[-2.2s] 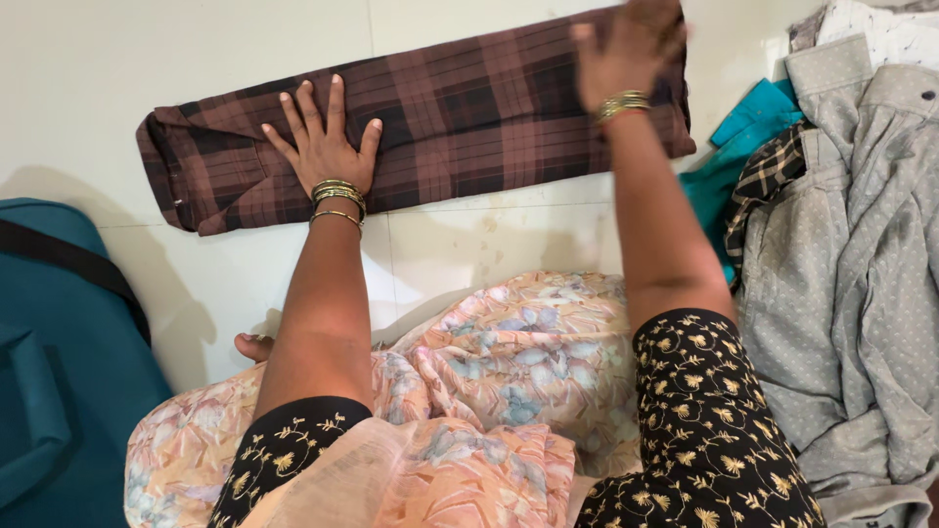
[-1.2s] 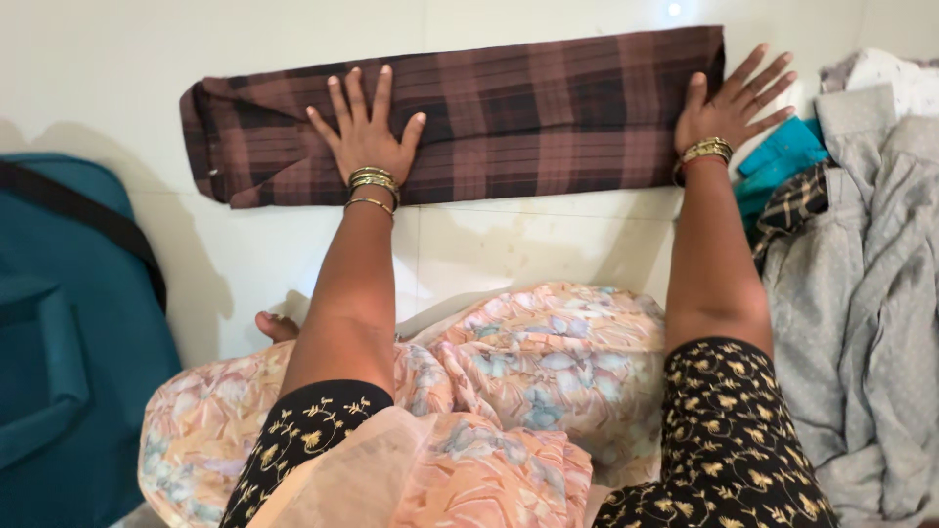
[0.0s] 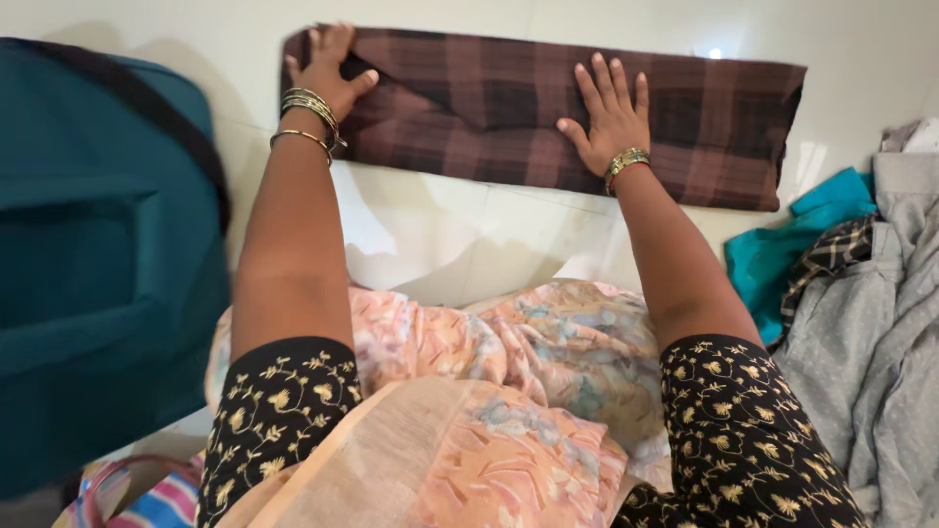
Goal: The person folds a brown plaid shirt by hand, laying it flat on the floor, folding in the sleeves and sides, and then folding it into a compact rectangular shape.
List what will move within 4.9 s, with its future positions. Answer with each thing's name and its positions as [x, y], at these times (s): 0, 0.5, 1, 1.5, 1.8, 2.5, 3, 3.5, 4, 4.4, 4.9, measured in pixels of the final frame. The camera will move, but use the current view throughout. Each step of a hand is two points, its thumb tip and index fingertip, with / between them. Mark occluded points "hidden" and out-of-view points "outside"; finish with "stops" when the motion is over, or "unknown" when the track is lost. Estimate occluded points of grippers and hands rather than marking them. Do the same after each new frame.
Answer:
brown plaid shirt: [536, 117] [525, 134] [504, 133] [503, 127] [506, 125] [511, 128] [515, 131] [509, 132] [487, 122] stops
left hand: [372, 78]/[347, 27] [321, 167]/[305, 149] [325, 163]/[310, 148] [326, 156]/[309, 150] [314, 155]/[307, 148] [441, 180]/[419, 164] [403, 179]/[381, 155] [338, 164]/[305, 153] [483, 114]/[468, 67] [480, 117]/[475, 70] [484, 107]/[472, 67]
right hand: [558, 122]/[579, 68] [540, 163]/[560, 119] [504, 208]/[506, 153] [494, 189]/[504, 149] [494, 195]/[504, 146] [493, 197]/[501, 146] [494, 200]/[502, 147] [491, 202]/[499, 149] [479, 188]/[481, 152] [477, 126]/[487, 82] [755, 120]/[805, 110]

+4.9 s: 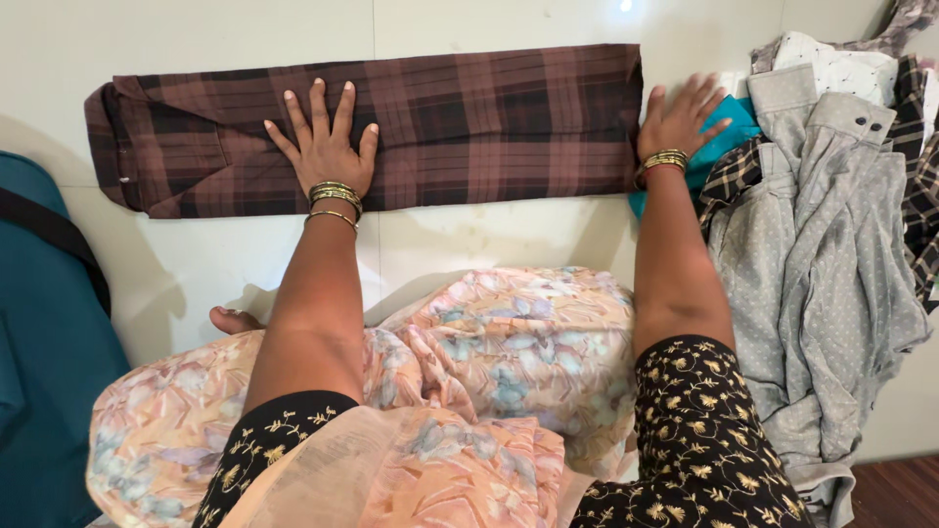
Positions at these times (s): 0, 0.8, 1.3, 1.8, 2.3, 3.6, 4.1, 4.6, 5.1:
brown plaid shirt: [379, 135] [387, 138] [385, 138] [385, 140] [378, 143] [309, 143] stops
left hand: [373, 125]/[350, 86] [279, 114]/[226, 70] [288, 87]/[244, 50] [423, 128]/[395, 82] [422, 126]/[395, 80] [373, 141]/[389, 76] [373, 145]/[391, 79] [416, 137]/[399, 120] [413, 139]/[408, 121]
right hand: [652, 85]/[697, 66] [445, 133]/[465, 69] [444, 133]/[465, 69] [467, 128]/[482, 67] [584, 99]/[622, 52] [491, 100]/[490, 84] [497, 143]/[497, 127] [482, 120]/[480, 107] [450, 71]/[444, 64]

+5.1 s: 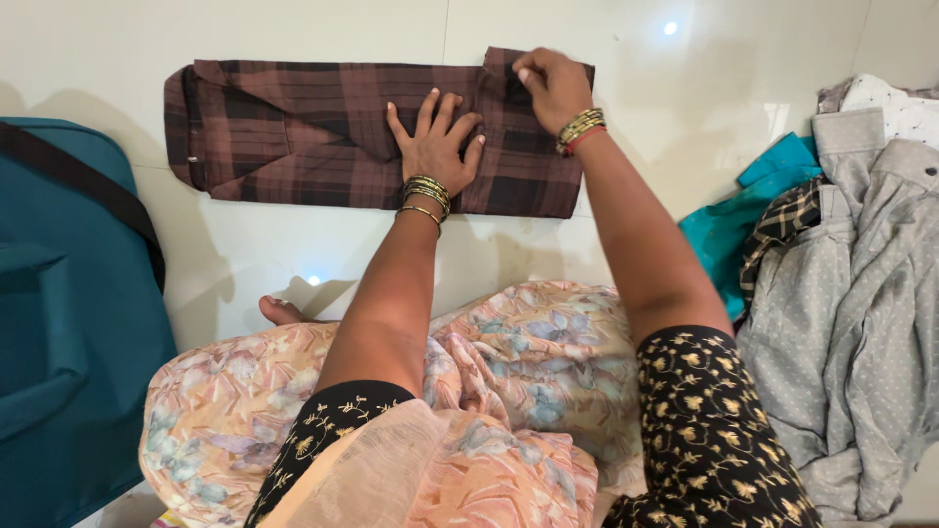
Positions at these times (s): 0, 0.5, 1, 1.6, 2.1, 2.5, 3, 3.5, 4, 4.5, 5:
brown plaid shirt: [384, 135] [378, 133] [385, 138] [388, 144] [387, 142] [375, 134] [365, 144] [367, 132] [373, 138] [375, 136] [367, 130]
left hand: [477, 139]/[473, 121] [479, 138]/[469, 114] [481, 124]/[471, 125] [489, 134]/[464, 130] [483, 148]/[470, 147] [514, 132]/[502, 90] [511, 121]/[495, 67] [458, 71]/[445, 58] [473, 205]/[454, 207] [503, 154]/[489, 140] [523, 110]/[506, 62]
right hand: [521, 76]/[516, 68] [494, 109]/[484, 73] [520, 169]/[517, 155] [516, 162]/[518, 146] [508, 149]/[512, 135] [515, 127]/[524, 96] [538, 116]/[553, 88] [518, 116]/[546, 77] [522, 118]/[550, 78] [523, 116]/[551, 74] [528, 111]/[552, 69]

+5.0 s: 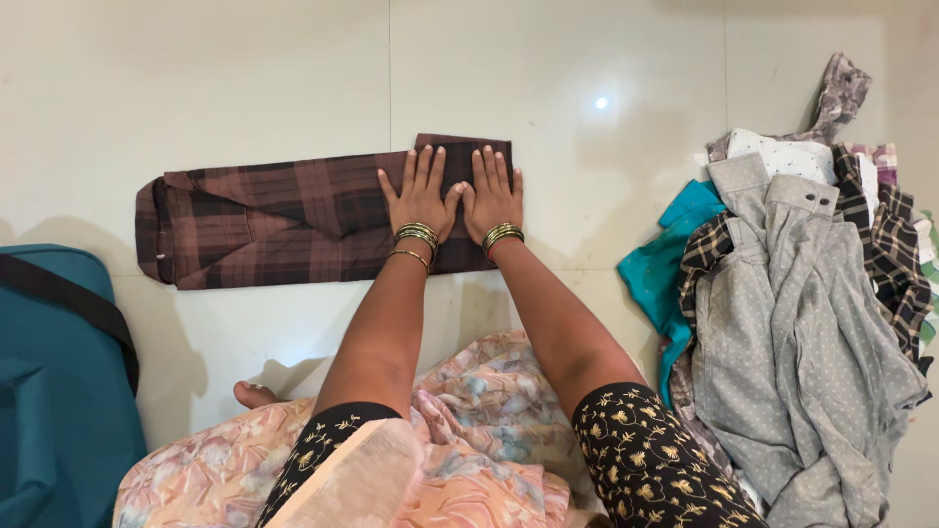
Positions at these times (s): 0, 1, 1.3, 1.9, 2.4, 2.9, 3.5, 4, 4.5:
brown plaid shirt: [330, 216] [325, 217] [314, 228] [319, 214] [431, 197] [420, 234] [417, 254] stops
left hand: [459, 184]/[440, 149] [451, 174]/[426, 138] [444, 176]/[414, 133] [408, 137]/[368, 98] [358, 234]/[361, 199] [340, 317]/[361, 285] [338, 323]/[358, 312] [350, 315]/[365, 309] [370, 287]/[363, 266]
right hand: [466, 185]/[480, 150] [457, 198]/[489, 160] [448, 187]/[477, 142] [401, 212]/[414, 166] [479, 200]/[477, 160] [461, 332]/[421, 317] [462, 318]/[447, 313] [456, 319]/[446, 313] [475, 260]/[466, 249]

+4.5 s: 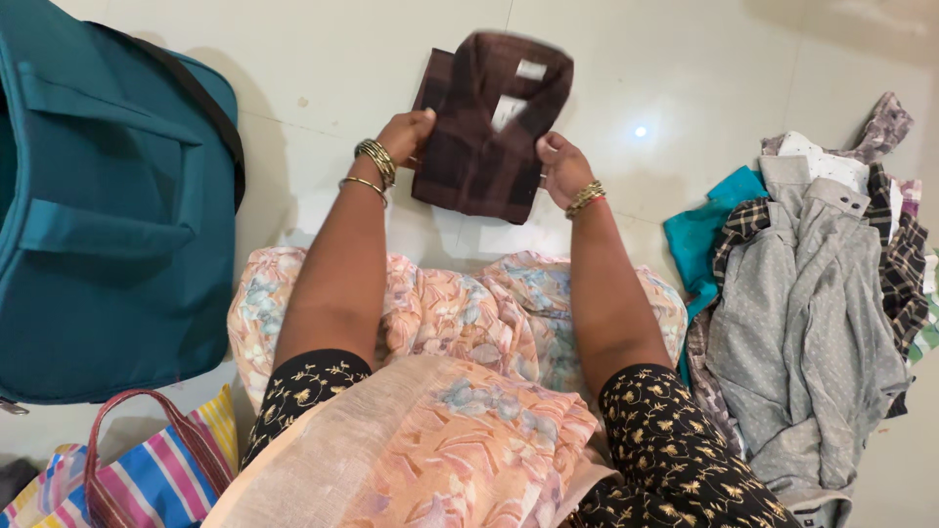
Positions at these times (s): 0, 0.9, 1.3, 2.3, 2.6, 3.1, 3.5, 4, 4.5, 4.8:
brown plaid shirt: [489, 132] [475, 144] [459, 162] [453, 166] [454, 164] [453, 160] [454, 157] [460, 157] [486, 133] [481, 124]
left hand: [438, 152]/[433, 137] [441, 191]/[415, 146] [443, 217]/[406, 183] [485, 238]/[478, 207] [481, 249]/[476, 208] [484, 237]/[477, 206] [484, 242]/[480, 204] [484, 253]/[486, 206] [479, 200]/[467, 175] [464, 182]/[429, 123]
right hand: [537, 149]/[529, 143] [507, 197]/[525, 151] [507, 200]/[530, 171] [466, 163]/[466, 139] [458, 176]/[461, 151] [453, 172]/[463, 157] [452, 162]/[466, 151] [455, 154]/[468, 146] [492, 136]/[508, 123] [442, 135]/[439, 106]

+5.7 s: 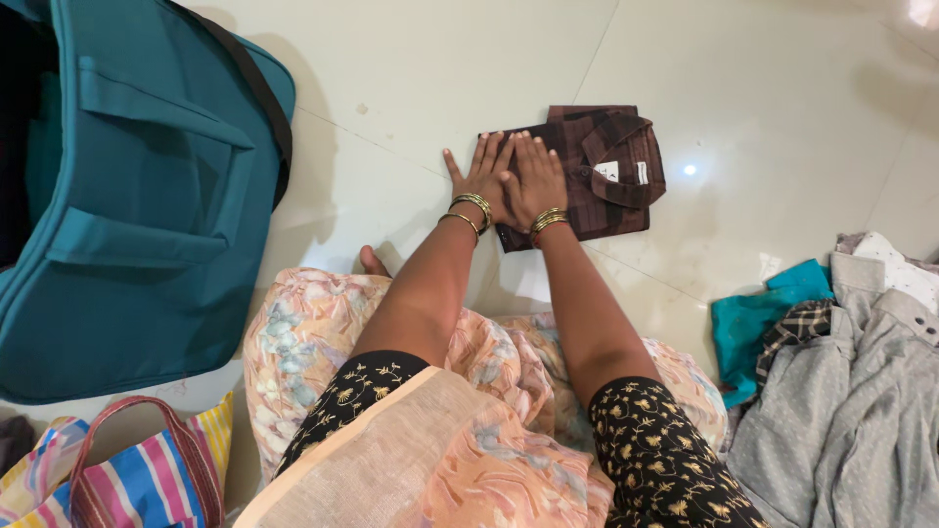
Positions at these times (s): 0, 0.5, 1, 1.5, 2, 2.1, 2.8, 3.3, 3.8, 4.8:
brown plaid shirt: [572, 176] [571, 180] [579, 187] [579, 187] [580, 188] [579, 189] [592, 212] [588, 227] [487, 244] [485, 214]
left hand: [520, 223]/[509, 134] [521, 241]/[514, 139] [514, 213]/[526, 132] [519, 240]/[521, 138] [519, 241]/[521, 138] [518, 241]/[520, 139] [529, 256]/[547, 159] [465, 246]/[462, 198] [368, 172]/[347, 152] [475, 210]/[464, 164]
right hand: [504, 172]/[519, 134] [544, 159]/[562, 127] [508, 183]/[535, 144] [543, 190]/[576, 159] [639, 191]/[689, 188] [651, 193]/[690, 195] [651, 231]/[668, 256] [629, 240]/[642, 237] [390, 270]/[396, 244] [534, 216]/[582, 197]

